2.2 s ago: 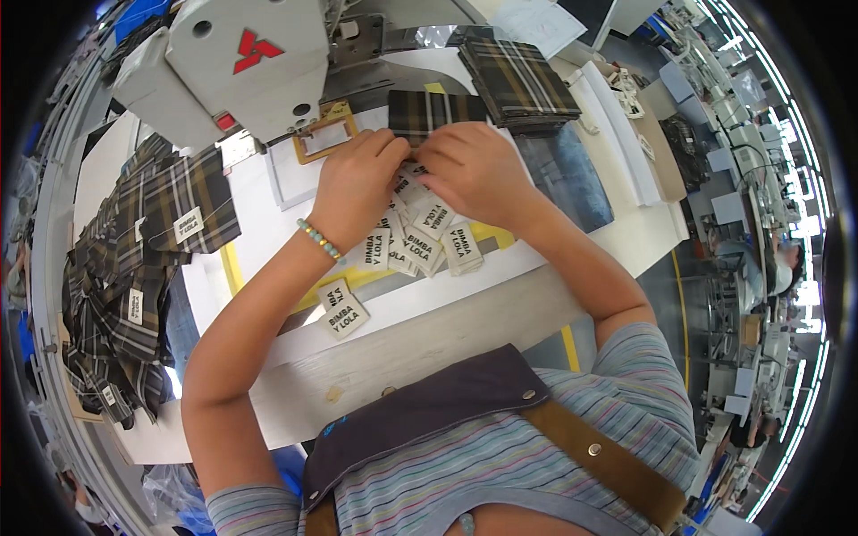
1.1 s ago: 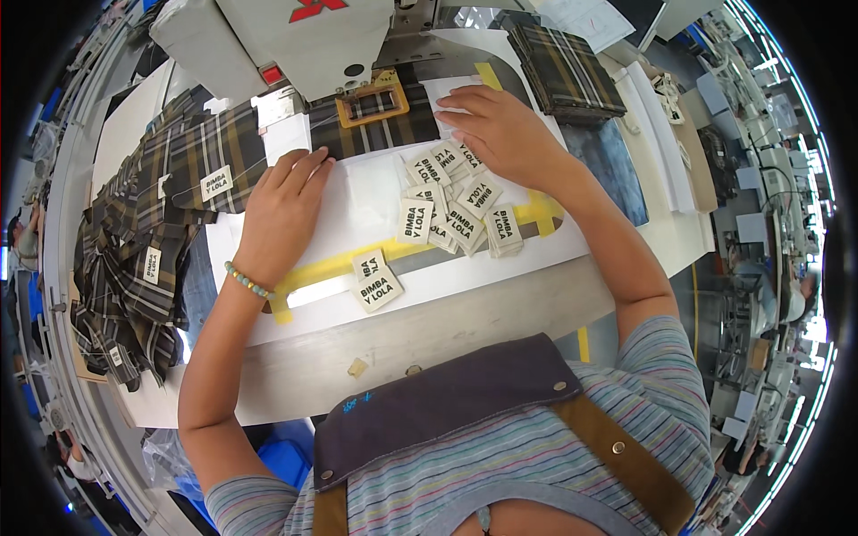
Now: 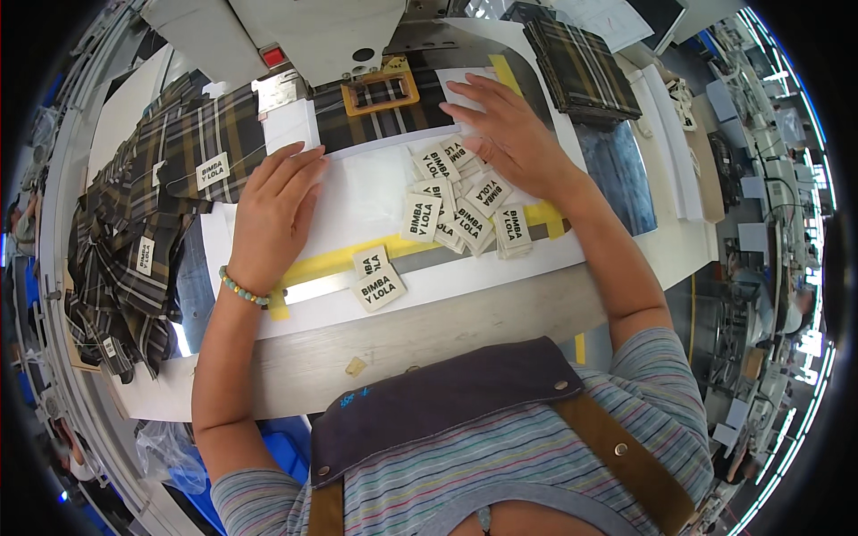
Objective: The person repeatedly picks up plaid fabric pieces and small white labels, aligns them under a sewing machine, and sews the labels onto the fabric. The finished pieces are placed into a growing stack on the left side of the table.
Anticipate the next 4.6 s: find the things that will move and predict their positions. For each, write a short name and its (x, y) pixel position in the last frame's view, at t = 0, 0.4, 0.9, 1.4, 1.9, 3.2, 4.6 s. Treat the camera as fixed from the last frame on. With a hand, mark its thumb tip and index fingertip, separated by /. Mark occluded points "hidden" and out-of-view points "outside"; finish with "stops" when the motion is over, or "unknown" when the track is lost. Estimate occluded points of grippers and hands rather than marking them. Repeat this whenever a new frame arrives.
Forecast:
white BIMBA Y LOLA label: (379, 288) (379, 288) (379, 288) (377, 277) (391, 255) (418, 161) (383, 98)
BIMBA Y LOLA label with black reverse: (371, 260) (371, 260) (371, 260) (371, 260) (402, 266) (477, 154) (477, 154)
left hand: (310, 189)/(322, 162) (317, 194)/(330, 163) (318, 202)/(325, 157) (376, 294)/(363, 228) (384, 266)/(379, 246) (393, 165)/(393, 165) (369, 153)/(375, 108)
right hand: (465, 143)/(449, 110) (460, 155)/(449, 123) (498, 168)/(493, 94) (461, 234)/(444, 144) (428, 255)/(406, 213) (434, 146)/(431, 140) (394, 88)/(390, 80)

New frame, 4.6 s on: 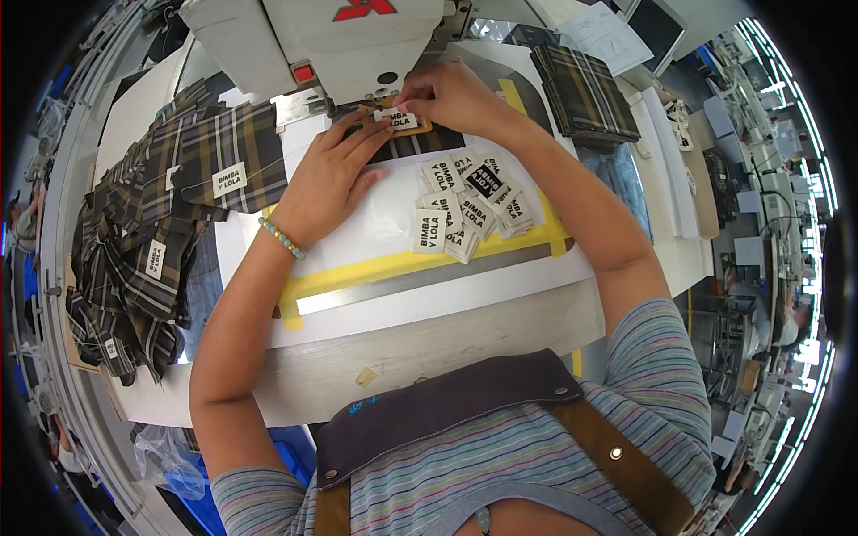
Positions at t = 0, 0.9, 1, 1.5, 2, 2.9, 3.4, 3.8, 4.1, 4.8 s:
white BIMBA Y LOLA label: (397, 119) (396, 120) (398, 120) (390, 121) (388, 121) (387, 113) (378, 121) stops
left hand: (382, 171)/(389, 129) (382, 176)/(385, 128) (383, 175)/(385, 129) (347, 166)/(351, 133) (353, 171)/(355, 137) (357, 168)/(356, 129) (320, 180)/(328, 146) (347, 173)/(367, 144) (356, 166)/(371, 132) (358, 161)/(369, 132)
right hand: (406, 109)/(402, 101) (442, 133)/(418, 125) (443, 128)/(419, 122) (425, 129)/(395, 122) (424, 128)/(385, 127) (411, 123)/(385, 120) (478, 95)/(463, 85) (503, 79)/(492, 69) stops

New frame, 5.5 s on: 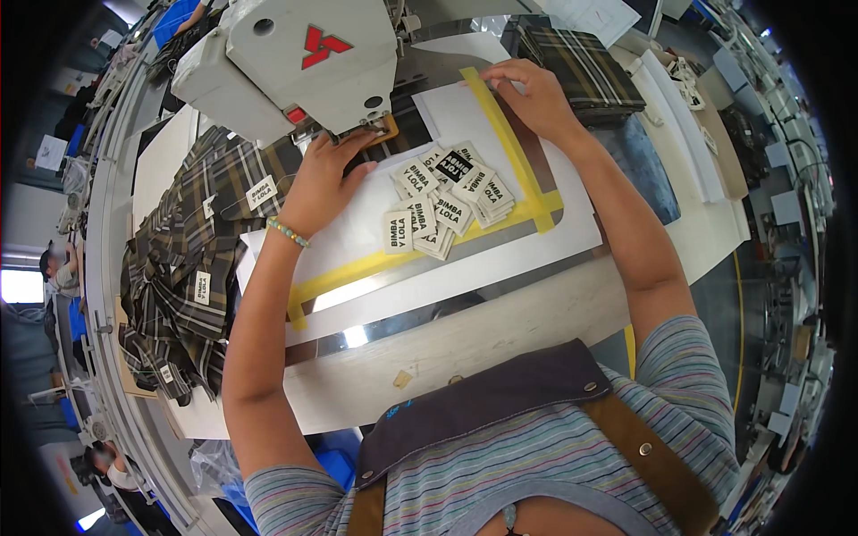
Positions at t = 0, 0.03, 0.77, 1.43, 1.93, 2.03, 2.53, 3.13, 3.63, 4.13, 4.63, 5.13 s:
dark plaid fabric piece: (395, 135) (395, 135) (395, 135) (372, 144) (355, 152) (351, 155) (351, 165) (231, 188) (224, 187) (213, 188) (220, 185) (220, 185)
white BIMBA Y LOLA label: (373, 133) (373, 133) (373, 133) (385, 128) (380, 133) (381, 136) (383, 154) (219, 224) (216, 218) stops
thin white backing sheet: hidden hidden hidden hidden hidden hidden hidden (385, 208) (385, 208) (382, 211) (389, 162) (411, 166)
plaid fabric piece with label: (252, 172) (252, 172) (252, 172) (252, 172) (252, 172) (252, 172) (257, 190) (291, 199) (276, 173) stops
left hand: (364, 166)/(370, 137) (361, 166)/(368, 137) (342, 180)/(330, 147) (355, 148)/(341, 146) (370, 167)/(359, 168) (370, 167)/(359, 168) (375, 177)/(362, 173) (236, 219)/(227, 204) (279, 198)/(287, 161) (292, 192)/(248, 164) (390, 167)/(386, 155) (404, 164)/(405, 147)
right hand: (495, 83)/(483, 74) (495, 85)/(482, 75) (442, 139)/(432, 125) (427, 156)/(433, 140) (411, 157)/(411, 149) (409, 154)/(412, 149) (414, 170)/(419, 166) (440, 161)/(442, 158) (461, 159)/(461, 152) (410, 206)/(410, 194) (429, 165)/(420, 163) (425, 150)/(431, 147)

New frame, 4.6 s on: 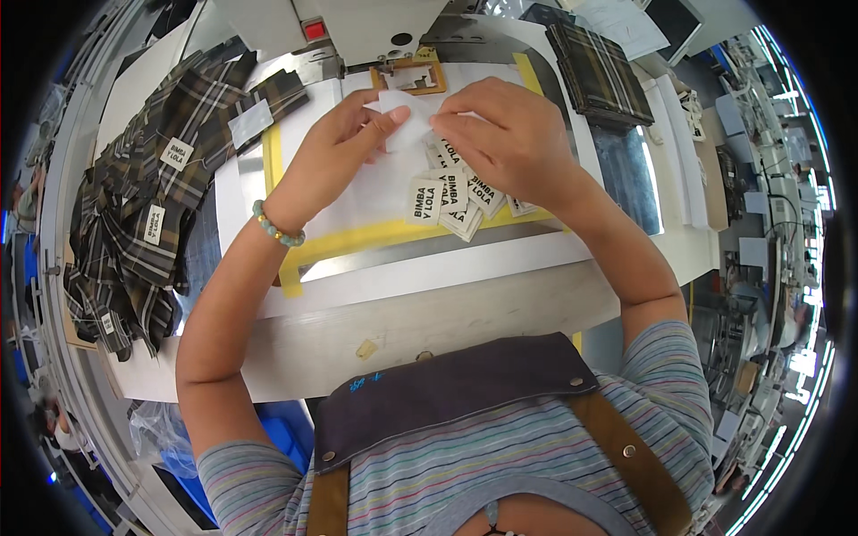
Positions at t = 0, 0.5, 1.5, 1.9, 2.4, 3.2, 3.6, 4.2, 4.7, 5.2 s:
thin white backing sheet: (408, 119) (427, 130) (415, 91) (413, 89) (411, 86) stops
dark plaid fabric piece: (602, 74) (602, 74) (602, 74) (602, 74) (602, 74) (602, 74) (596, 67) (598, 68) (515, 65) (488, 74)
left hand: (402, 125)/(395, 110) (417, 125)/(421, 107) (415, 155)/(421, 114) (398, 150)/(400, 115) (413, 160)/(410, 109) (414, 151)/(400, 102) (446, 198)/(459, 147) (441, 183)/(461, 138) (469, 119)/(490, 99) (441, 131)/(453, 120)
right hand: (449, 134)/(441, 129) (446, 116)/(449, 114) (450, 81)/(448, 75) (454, 133)/(445, 100) (432, 144)/(428, 100) (529, 83)/(531, 68) (603, 103)/(600, 90) (619, 79)/(618, 76) (504, 115)/(503, 106) (535, 122)/(532, 117)

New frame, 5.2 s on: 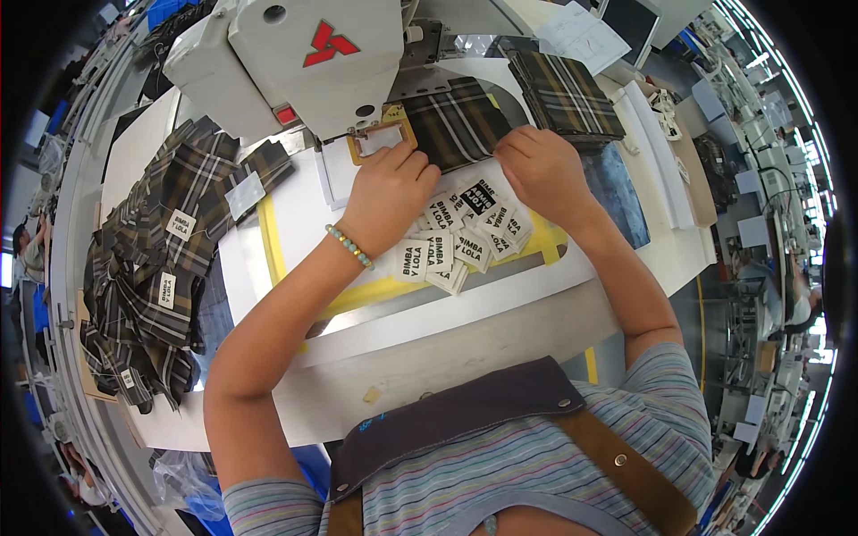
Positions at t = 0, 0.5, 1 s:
dark plaid fabric piece: (454, 122) (388, 146) (382, 147)
left hand: (418, 186)/(427, 173) (327, 208)/(339, 185) (335, 229)/(344, 185)
right hand: (504, 162)/(501, 157) (448, 167)/(445, 157) (453, 186)/(440, 153)

